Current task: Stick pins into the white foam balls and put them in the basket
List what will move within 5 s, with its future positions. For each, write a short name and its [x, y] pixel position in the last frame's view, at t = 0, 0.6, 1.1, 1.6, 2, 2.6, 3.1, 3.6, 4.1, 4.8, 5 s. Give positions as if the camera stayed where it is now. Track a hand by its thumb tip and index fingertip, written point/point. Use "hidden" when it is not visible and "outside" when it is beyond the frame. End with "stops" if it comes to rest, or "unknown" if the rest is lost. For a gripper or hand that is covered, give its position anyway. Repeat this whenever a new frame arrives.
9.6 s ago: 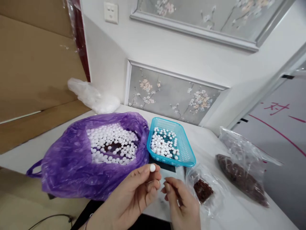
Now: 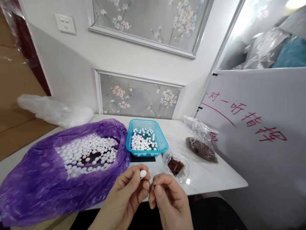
white foam ball: [143, 174] [161, 163] [158, 166] [163, 168] [164, 167] [161, 166] [155, 168] [153, 166] [152, 168] stops
small brown pin: [153, 185] hidden hidden hidden hidden hidden [165, 187] stops
left hand: [146, 172]/[146, 170] [166, 166]/[161, 154] [160, 170]/[162, 163] [159, 170]/[160, 151] [161, 169]/[165, 154] [161, 169]/[165, 164] [159, 173]/[155, 166] [156, 168]/[157, 164] [151, 163]/[156, 172] [156, 170]/[158, 166] [155, 174]/[156, 163]
right hand: [158, 185]/[154, 186] [164, 188]/[160, 190] [161, 190]/[157, 193] [160, 190]/[157, 193] [159, 190]/[156, 195] [157, 190]/[154, 194] [168, 187]/[164, 189] [170, 188]/[166, 193] stops

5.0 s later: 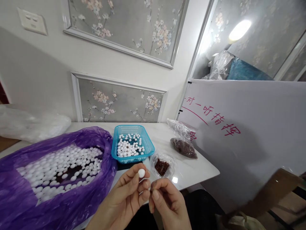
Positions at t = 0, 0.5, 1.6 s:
right hand: [155, 190]/[153, 194] [155, 190]/[153, 195] [160, 187]/[157, 189]

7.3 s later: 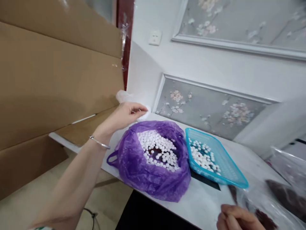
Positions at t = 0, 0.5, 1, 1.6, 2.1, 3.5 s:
white foam ball: hidden hidden [221, 190] [243, 213] [242, 217] [241, 221]
left hand: [144, 113]/[146, 113] [168, 156]/[168, 151] [221, 184]/[216, 183] [250, 218]/[244, 215] [248, 223]/[242, 218] [245, 229]/[249, 222]

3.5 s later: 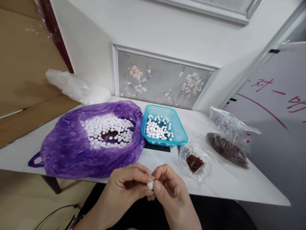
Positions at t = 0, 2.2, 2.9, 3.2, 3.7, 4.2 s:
white foam ball: hidden [147, 148] [170, 165] [166, 168] [160, 171] [161, 176]
small brown pin: hidden hidden hidden [174, 170] [168, 173] [166, 174]
left hand: [155, 190]/[154, 184] [147, 147]/[148, 145] [170, 165]/[170, 162] [169, 168]/[170, 166] [160, 171]/[161, 166] [162, 177]/[161, 172]
right hand: [156, 180]/[156, 183] [193, 160]/[192, 160] [195, 159]/[189, 170] [180, 167]/[176, 171] [173, 174]/[171, 173] [170, 178]/[167, 176]

